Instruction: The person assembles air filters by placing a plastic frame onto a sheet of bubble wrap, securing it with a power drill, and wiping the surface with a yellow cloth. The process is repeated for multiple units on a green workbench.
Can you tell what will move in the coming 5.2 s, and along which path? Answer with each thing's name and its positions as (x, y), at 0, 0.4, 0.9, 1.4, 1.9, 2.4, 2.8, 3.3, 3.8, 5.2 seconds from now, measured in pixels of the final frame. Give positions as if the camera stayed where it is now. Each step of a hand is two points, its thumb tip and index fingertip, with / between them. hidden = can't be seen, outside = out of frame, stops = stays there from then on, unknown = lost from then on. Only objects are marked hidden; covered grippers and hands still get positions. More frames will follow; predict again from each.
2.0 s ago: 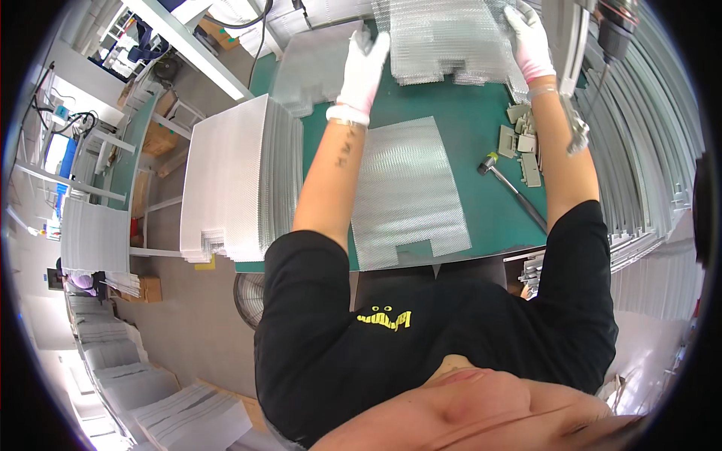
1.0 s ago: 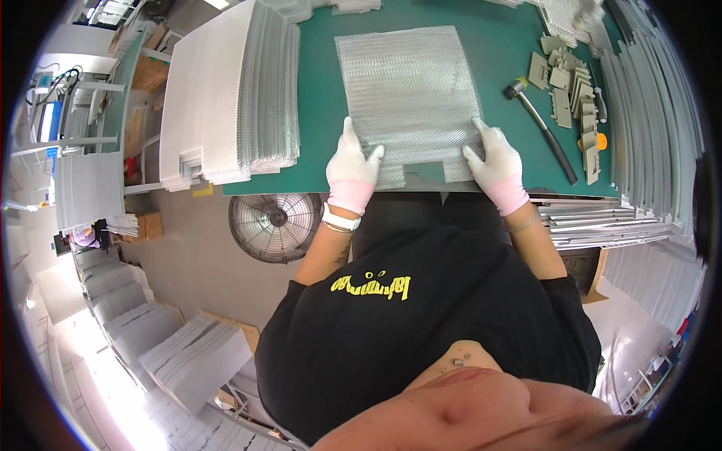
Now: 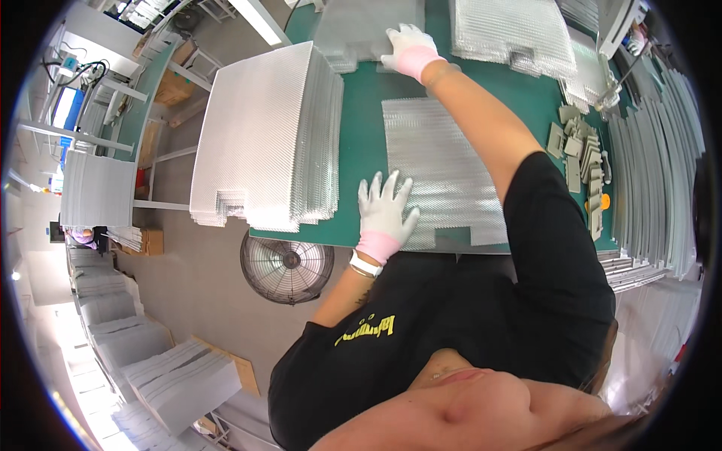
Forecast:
notched metal mesh sheet: (368, 25) (365, 21) (363, 21) (363, 23) (364, 21) outside (446, 162) stops
left hand: (416, 210)/(408, 178) (420, 212)/(411, 182) (419, 209)/(410, 180) (419, 208)/(409, 179) (419, 208)/(409, 179) (419, 207)/(406, 181) (381, 210)/(384, 183) (414, 214)/(379, 178) (414, 213)/(382, 178) (386, 206)/(366, 176)
right hand: (387, 50)/(392, 34) (389, 38)/(389, 36) (384, 45)/(393, 34) (401, 38)/(411, 29) (397, 30)/(405, 14) outside (528, 214)/(529, 193) (499, 214)/(505, 185) (490, 216)/(498, 189) (590, 50)/(601, 64)

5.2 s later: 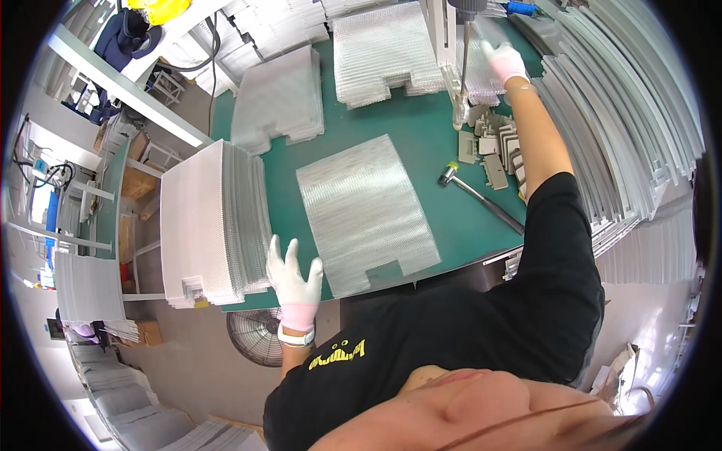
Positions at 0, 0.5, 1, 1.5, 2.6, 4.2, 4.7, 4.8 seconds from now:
notched metal mesh sheet: (485, 62) (463, 79) (358, 201) (360, 214) (370, 233) stops
grey-green plastic latch: hidden hidden hidden hidden (475, 127) (399, 290) stops
left hand: (318, 263)/(294, 243) (360, 242)/(351, 217) (326, 266)/(315, 246) (351, 261)/(322, 235) (358, 275)/(348, 246) (394, 292)/(399, 290) (390, 305)/(403, 295) (394, 313)/(402, 302)
right hand: (481, 40)/(501, 47) (439, 135)/(469, 93) (448, 236)/(468, 176) (421, 242)/(430, 201) (463, 140)/(462, 122) (415, 278)/(414, 281) (411, 291)/(407, 285) (408, 296)/(402, 287)

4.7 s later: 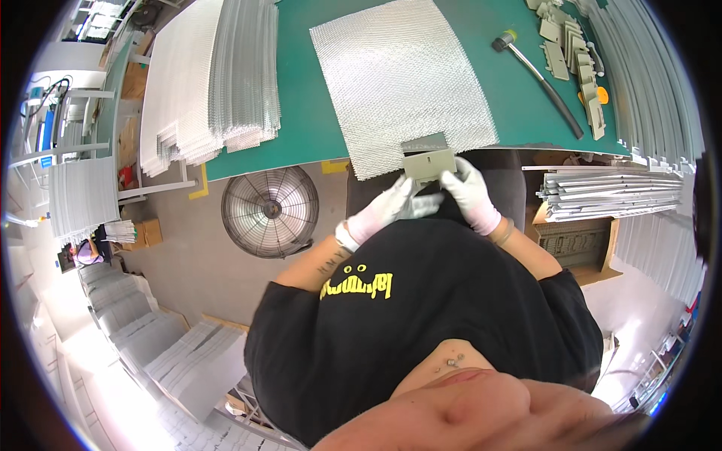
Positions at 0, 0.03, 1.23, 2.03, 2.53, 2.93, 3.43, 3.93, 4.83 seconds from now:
notched metal mesh sheet: (399, 86) (399, 86) (418, 115) (421, 63) (417, 62) (417, 62) (417, 62) (412, 54) (411, 40)
grey-green plastic latch: (430, 165) (429, 165) (468, 180) (442, 119) (428, 117) (428, 117) (428, 117) (410, 112) (413, 93)
aluminium frame strip: hidden hidden hidden (602, 173) (529, 170) (454, 242) (475, 259) (490, 222) (496, 224)
left hand: (413, 184)/(428, 177) (416, 195)/(425, 185) (456, 169)/(464, 130) (441, 133)/(463, 114) (466, 172)/(478, 153) (259, 201)/(303, 197) (401, 193)/(370, 160) (457, 100)/(467, 97) (471, 83)/(476, 75)
right hand: (441, 171)/(435, 164) (437, 176)/(430, 166) (463, 171)/(458, 170) (520, 173)/(515, 156) (454, 227)/(442, 208) (672, 225)/(668, 212) (515, 56)/(506, 60) (493, 161)/(499, 125) (491, 145)/(490, 112)

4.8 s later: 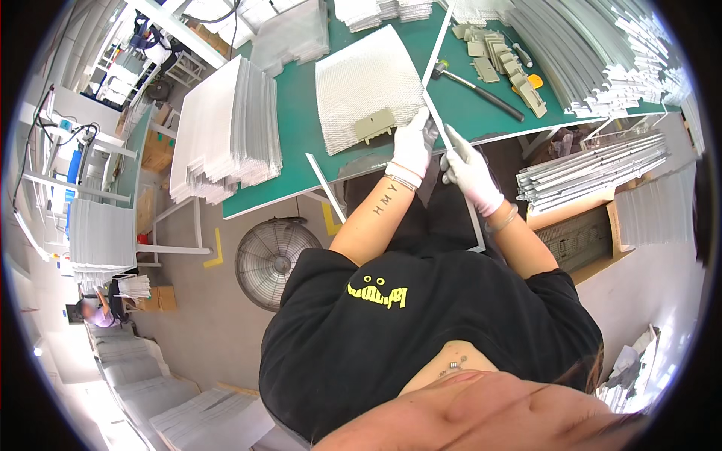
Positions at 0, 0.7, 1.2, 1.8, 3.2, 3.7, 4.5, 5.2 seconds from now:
notched metal mesh sheet: (368, 88) (362, 97) (356, 66) (254, 39) (331, 20) (350, 66) (388, 188) (339, 59)
grey-green plastic latch: (375, 124) (378, 127) (384, 121) (314, 139) (346, 85) (356, 109) hidden hidden
aluminium frame strip: (474, 220) (430, 258) (420, 252) (363, 204) (363, 120) (369, 124) (398, 123) (357, 78)
left hand: (420, 110)/(424, 103) (321, 139)/(327, 126) (327, 147)/(289, 125) (232, 200)/(214, 193) (284, 81)/(278, 68) (306, 113)/(297, 95) (398, 170)/(406, 146) (256, 112)/(249, 98)
right hand: (447, 152)/(442, 128) (427, 109)/(426, 108) (449, 100)/(444, 97) (413, 102)/(395, 63) (427, 20)/(423, 11) (429, 62)/(424, 47) (504, 210)/(519, 187) (429, 15)/(421, 13)

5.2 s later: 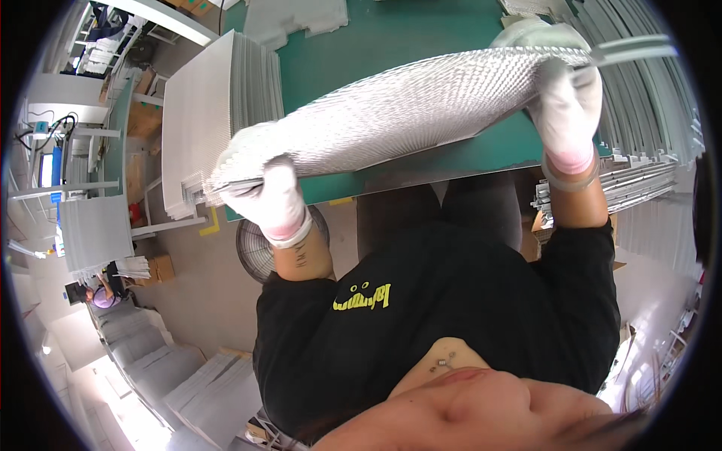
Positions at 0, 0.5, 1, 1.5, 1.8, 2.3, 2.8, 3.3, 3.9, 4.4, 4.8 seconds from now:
notched metal mesh sheet: (412, 113) (448, 240) (448, 244) (449, 243) (449, 219) (427, 142) (448, 233) (442, 216) (390, 91) (383, 86) (393, 99)
grey-green plastic latch: hidden (411, 149) (414, 150) (418, 146) (421, 143) (412, 148) (405, 152) (403, 144) (394, 138) (397, 141) (402, 155)
aluminium frame strip: (434, 147) (409, 140) (426, 136) (446, 132) (420, 137) (404, 132) (403, 142) (401, 139) (395, 141) (397, 146) (404, 160)
left hand: (275, 161)/(263, 142) (372, 215)/(388, 187) (410, 144)/(423, 126) (432, 148)/(441, 138) (356, 173)/(392, 151) (346, 207)/(323, 196) (369, 195)/(381, 167) (351, 168)/(350, 156) (284, 123)/(283, 112) (274, 107)/(268, 106) (274, 110)/(268, 104)
right hand: (540, 67)/(523, 51) (559, 248)/(555, 245) (545, 272)/(555, 248) (550, 269)/(554, 249) (547, 215)/(550, 205) (560, 106)/(536, 100) (554, 240)/(554, 231) (561, 219)/(557, 194) (519, 35)/(512, 22) (508, 30)/outside (538, 40)/outside

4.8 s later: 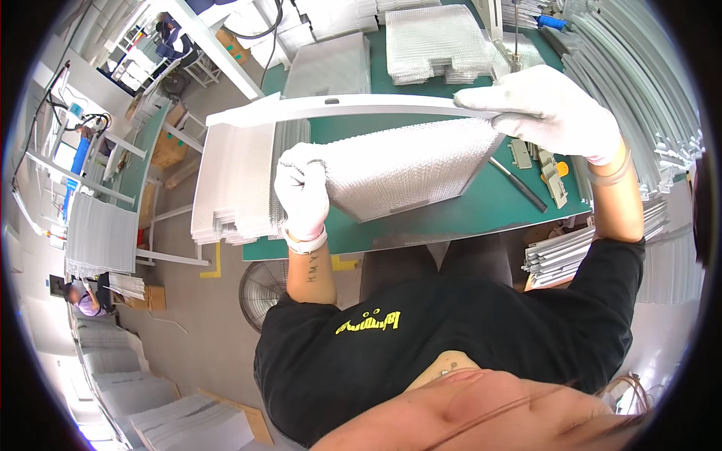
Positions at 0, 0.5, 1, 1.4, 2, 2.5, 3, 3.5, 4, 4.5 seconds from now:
notched metal mesh sheet: (406, 165) (406, 158) (405, 163) (408, 165) (411, 162) (410, 170) (408, 176) (402, 189) (394, 188) (391, 187)
grey-green plastic latch: (410, 205) (411, 207) (413, 205) (416, 204) (414, 204) (413, 206) (411, 208) (409, 212) (398, 213) (389, 215)
aluminium frame strip: (411, 209) (412, 211) (415, 209) (416, 208) (415, 208) (414, 209) (412, 212) (409, 215) (398, 216) (389, 218)
left hand: (315, 163)/(313, 157) (317, 157)/(313, 157) (314, 166)/(314, 160) (317, 170)/(317, 168) (319, 165)/(316, 159) (323, 168)/(320, 162) (320, 172)/(317, 159) (337, 185)/(333, 169) (341, 173)/(332, 165) (348, 168)/(330, 157)
right hand: (504, 121)/(467, 93) (489, 85)/(467, 66) (494, 115)/(500, 79) (502, 131)/(484, 91) (510, 125)/(482, 95) (505, 131)/(481, 108) (508, 138)/(459, 120) (477, 154)/(448, 146) (439, 155)/(396, 147) (407, 158)/(378, 150)

